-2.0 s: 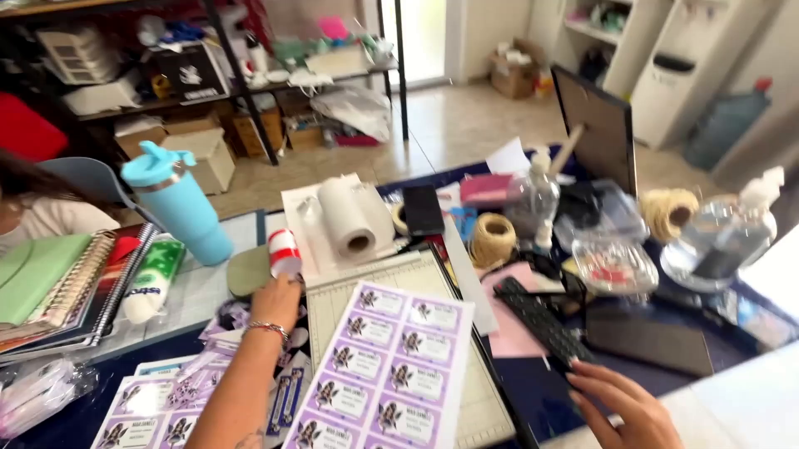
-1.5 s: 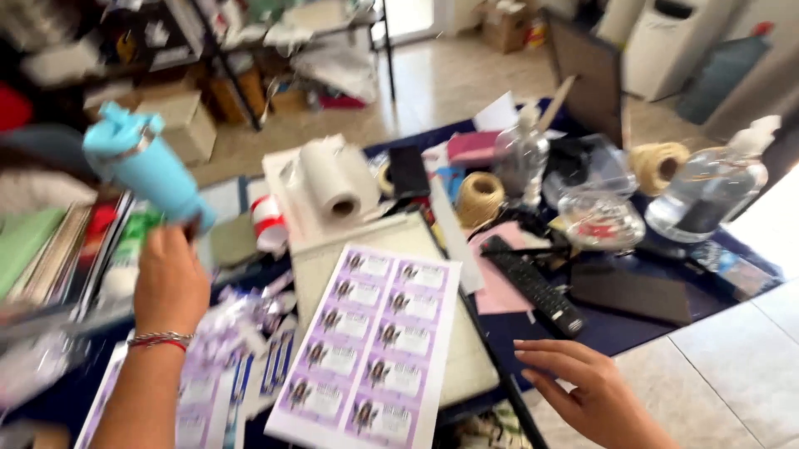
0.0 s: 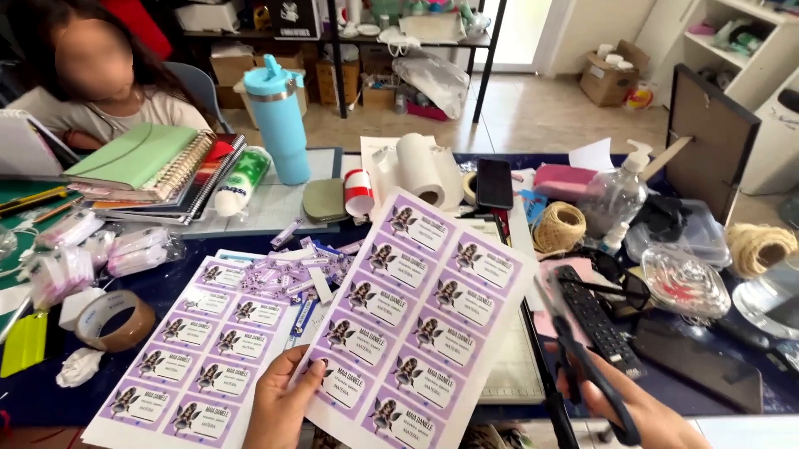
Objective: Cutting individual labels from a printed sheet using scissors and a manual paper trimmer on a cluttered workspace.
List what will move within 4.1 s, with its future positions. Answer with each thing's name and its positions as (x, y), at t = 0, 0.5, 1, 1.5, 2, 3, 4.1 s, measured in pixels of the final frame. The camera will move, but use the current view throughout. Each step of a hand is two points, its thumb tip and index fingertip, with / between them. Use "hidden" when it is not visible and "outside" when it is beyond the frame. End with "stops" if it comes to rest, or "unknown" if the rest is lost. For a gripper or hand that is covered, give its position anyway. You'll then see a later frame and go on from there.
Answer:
purple printed label sheet: (409, 322) (420, 330) (431, 330) (437, 331) (448, 340) (484, 387) (481, 375)
black-handled scissors: (574, 353) (574, 343) (578, 341) (585, 346) (598, 347) (603, 332) (619, 326)
left hand: (320, 365)/(322, 351) (330, 373)/(330, 356) (344, 376)/(343, 358) (346, 366)/(347, 350) (358, 352)/(365, 341) (382, 365)/(386, 351) (371, 355)/(375, 340)
right hand: (585, 374)/(548, 348) (589, 365)/(550, 337) (588, 366)/(548, 344) (593, 373)/(559, 356) (617, 377)/(579, 363) (630, 362)/(610, 368) (644, 349)/(595, 348)

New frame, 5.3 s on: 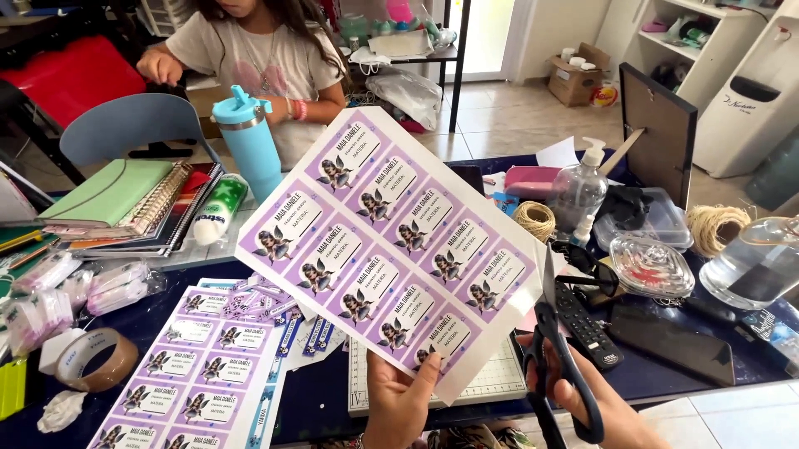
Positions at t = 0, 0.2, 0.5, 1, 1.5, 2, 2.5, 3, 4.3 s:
purple printed label sheet: (390, 247) (389, 245) (391, 247) (417, 251) (435, 308) (420, 326) (416, 303) (425, 310) (373, 319)
black-handled scissors: (551, 339) (545, 336) (545, 333) (555, 344) (607, 290) (622, 283) (549, 319) (553, 314) (533, 339)
left hand: (435, 357)/(403, 320) (432, 356)/(397, 317) (434, 355)/(400, 316) (446, 357)/(421, 318) (258, 343)/(347, 292) (331, 353)/(344, 347) (337, 350)/(347, 330) (348, 362)/(350, 342) (347, 307)/(316, 271)
right hand: (561, 377)/(518, 343) (554, 373)/(518, 350) (550, 366)/(521, 352) (542, 357)/(527, 354) (554, 327)/(572, 306) (612, 320)/(585, 285) (556, 360)/(518, 325) (556, 346)/(520, 329) outside/(537, 364)

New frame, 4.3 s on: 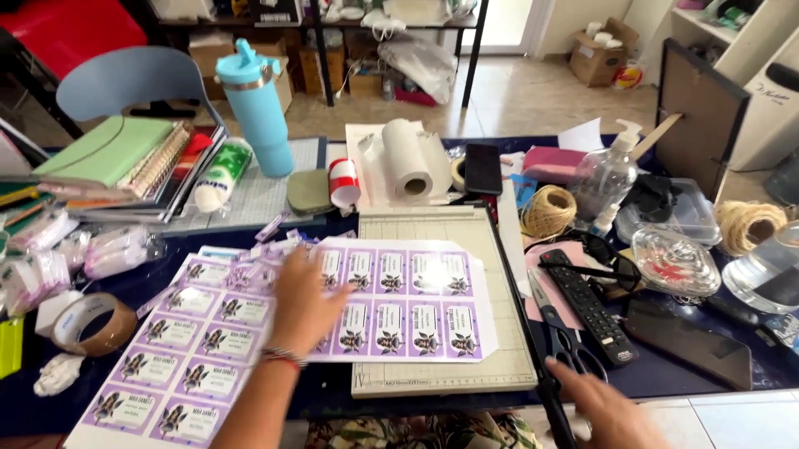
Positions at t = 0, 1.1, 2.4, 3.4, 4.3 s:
purple printed label sheet: (381, 301) (431, 291) (431, 291) (432, 291) (428, 332)
paper trimmer's black blade arm: (529, 337) (549, 312) (540, 314) (538, 317) (553, 294)
left hand: (355, 287)/(324, 248) (506, 332)/(494, 263) (507, 330)/(493, 263) (512, 332)/(496, 264) (496, 302)/(446, 245)
right hand: outside/(546, 355) (575, 375)/(600, 359) (563, 394)/(586, 379) (557, 403)/(579, 385) (584, 353)/(611, 332)

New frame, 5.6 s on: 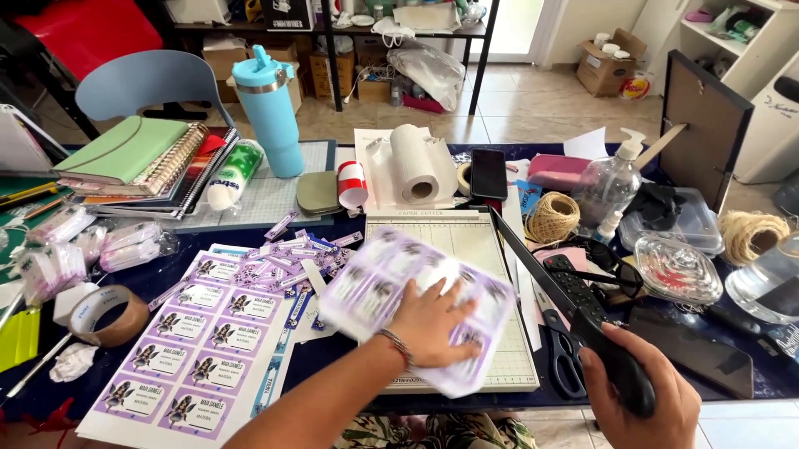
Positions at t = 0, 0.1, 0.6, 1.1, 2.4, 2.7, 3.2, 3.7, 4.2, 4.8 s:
purple printed label sheet: (418, 309) (417, 309) (440, 297) (443, 297) (443, 293) (442, 297) (442, 298) (442, 296) (441, 298) (467, 310)
paper trimmer's black blade arm: (559, 299) (557, 298) (558, 305) (551, 311) (546, 314) (549, 320) (547, 319) (539, 330) (547, 320) (562, 298)
left hand: (485, 350)/(478, 300) (494, 337)/(470, 283) (500, 339)/(496, 273) (520, 329)/(499, 258) (522, 327)/(500, 256) (523, 328)/(503, 260) (523, 327)/(503, 259) (525, 331)/(503, 263) (525, 318)/(497, 257) (484, 316)/(485, 270)
right hand: (587, 351)/(610, 332) (588, 352)/(611, 334) (584, 355)/(609, 342) (578, 375)/(600, 362) (572, 391)/(592, 379) (574, 392)/(595, 381) (572, 392)/(594, 380) (558, 416)/(575, 405) (574, 389)/(598, 373) (588, 341)/(611, 327)

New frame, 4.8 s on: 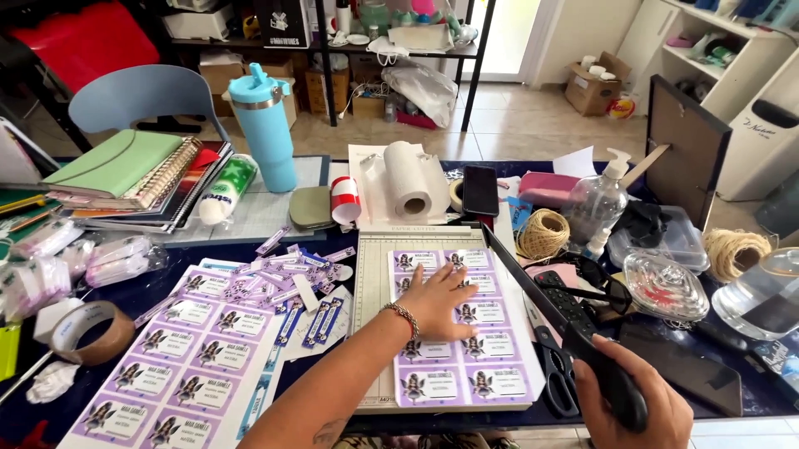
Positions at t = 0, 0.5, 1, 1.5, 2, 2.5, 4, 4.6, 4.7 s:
left hand: (477, 332)/(477, 286) (506, 327)/(491, 259) (504, 323)/(490, 257) (506, 321)/(490, 256) (508, 324)/(492, 262) (514, 341)/(490, 272) stops
right hand: (579, 359)/(602, 345) (583, 356)/(603, 343) (587, 364)/(601, 347) (585, 365)/(602, 347) (579, 377)/(600, 358) stops

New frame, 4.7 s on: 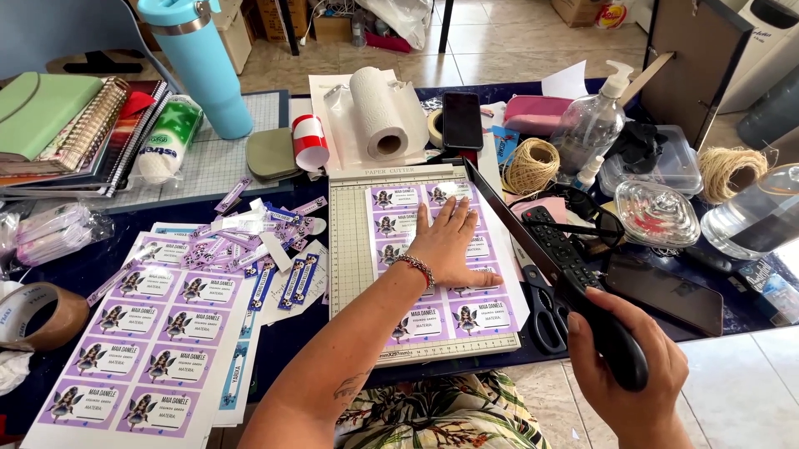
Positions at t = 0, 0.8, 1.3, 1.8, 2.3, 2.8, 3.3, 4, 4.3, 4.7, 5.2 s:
purple printed label sheet: (439, 262) (440, 261) (441, 261) (441, 262) (437, 262) (440, 268) (409, 299) (437, 274) (451, 264) (447, 258) (445, 252)
paper trimmer's black blade arm: (546, 258) (545, 258) (544, 260) (528, 279) (517, 291) (555, 248) (560, 243) (566, 231) stops
right hand: (576, 317)/(597, 298) (576, 317)/(597, 298) (576, 318)/(596, 300) (551, 353)/(572, 332) (538, 377)/(555, 355) (584, 285)/(618, 262) (592, 282)/(632, 258) (597, 260)/(627, 237) (600, 261)/(626, 240) (601, 258)/(629, 241) (600, 260)/(626, 248)

